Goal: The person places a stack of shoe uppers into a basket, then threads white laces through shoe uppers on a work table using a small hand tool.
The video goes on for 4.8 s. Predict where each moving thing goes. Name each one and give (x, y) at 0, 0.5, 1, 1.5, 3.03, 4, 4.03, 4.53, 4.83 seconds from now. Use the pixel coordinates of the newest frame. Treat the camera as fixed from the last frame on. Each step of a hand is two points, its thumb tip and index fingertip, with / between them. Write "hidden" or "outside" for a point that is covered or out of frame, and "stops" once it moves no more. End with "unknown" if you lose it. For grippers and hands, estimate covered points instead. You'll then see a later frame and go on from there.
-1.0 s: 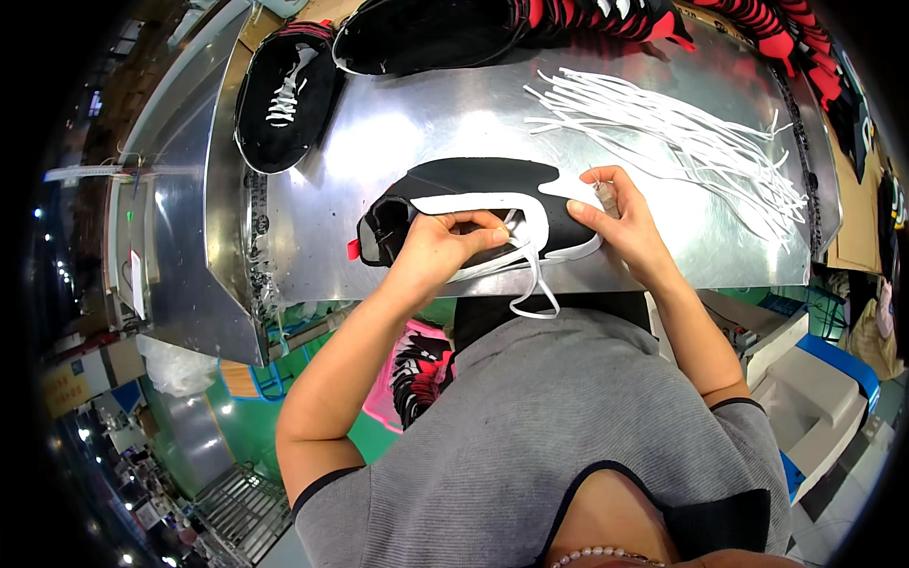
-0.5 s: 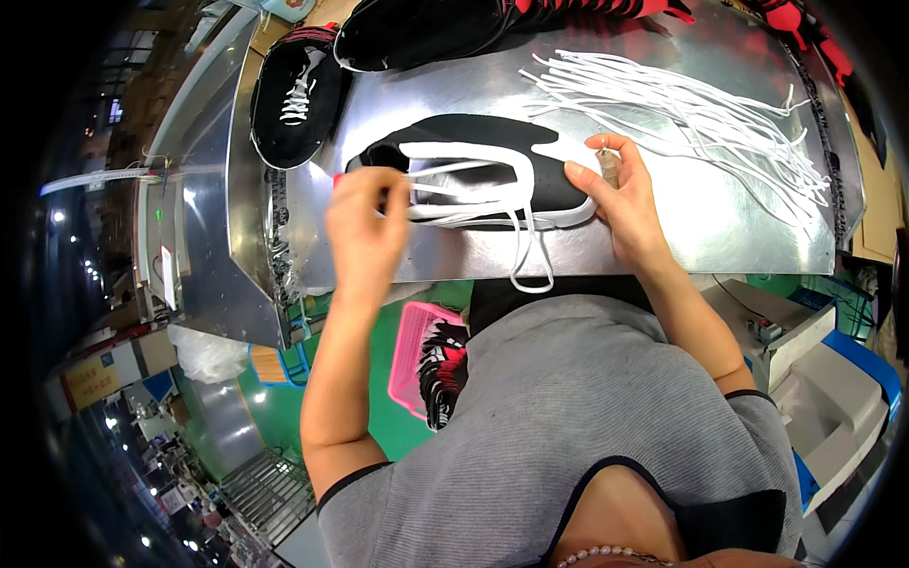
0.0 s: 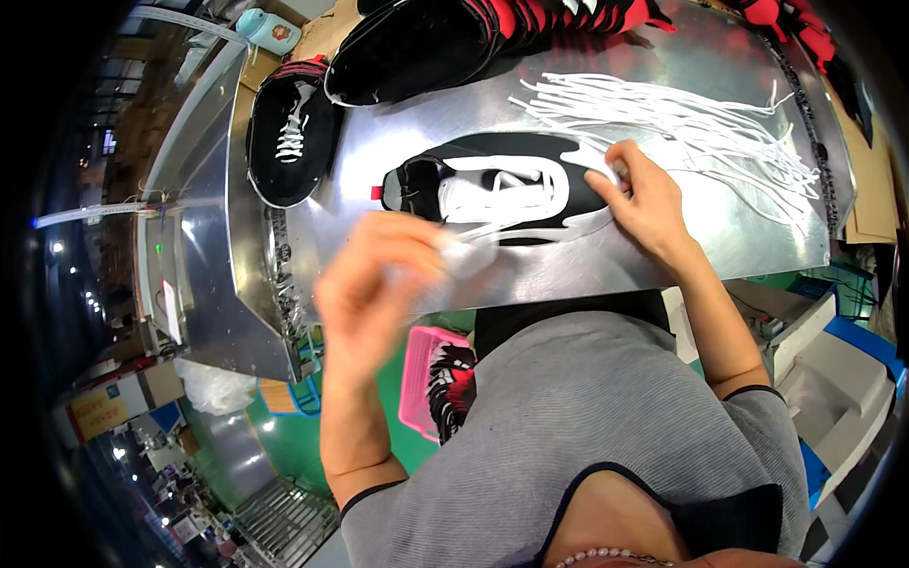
black and white shoe upper: (497, 189) (513, 180) (505, 183) (489, 205) (504, 201) (507, 200) (507, 199) (509, 197) (516, 203)
white shoelace: (497, 220) (545, 193) (562, 207) (537, 238) (545, 222) (530, 211) (530, 210) (535, 208) (544, 212)
small awl hand tool: (621, 180) (585, 188) (646, 177) (546, 196) (542, 166) (559, 216) (557, 220) (551, 232) (567, 206)
left hand: (406, 259)/(406, 256) (529, 182)/(528, 173) (492, 204)/(483, 200) (515, 200)/(512, 208) (525, 204)/(510, 181) (519, 236)/(503, 236) (519, 235)/(502, 234) (525, 237)/(508, 227) (531, 245)/(518, 236)
right hand: (591, 178)/(613, 169) (556, 200)/(551, 184) (605, 177)/(595, 181) (530, 209)/(537, 177) (546, 170)/(540, 157) (559, 220)/(553, 200) (559, 228)/(553, 208) (551, 234)/(555, 211) (567, 246)/(572, 217)

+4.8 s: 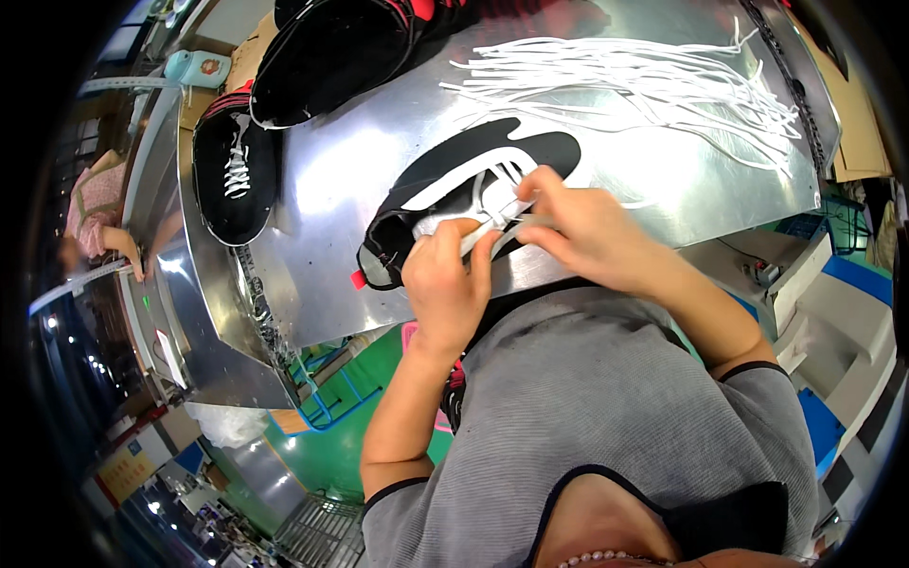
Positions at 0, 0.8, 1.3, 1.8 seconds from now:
black and white shoe upper: (469, 196) (474, 211) (461, 224) (464, 218)
white shoelace: (501, 199) (509, 212) (502, 246) (505, 247)
small awl hand tool: (522, 191) (568, 60) (499, 183) (487, 210)
left hand: (493, 237)/(477, 230) (500, 257)/(483, 251) (472, 216)/(440, 200) (477, 229)/(444, 199)
right hand: (532, 232)/(533, 199) (506, 87)/(487, 60) (478, 198)/(474, 185) (495, 210)/(503, 194)

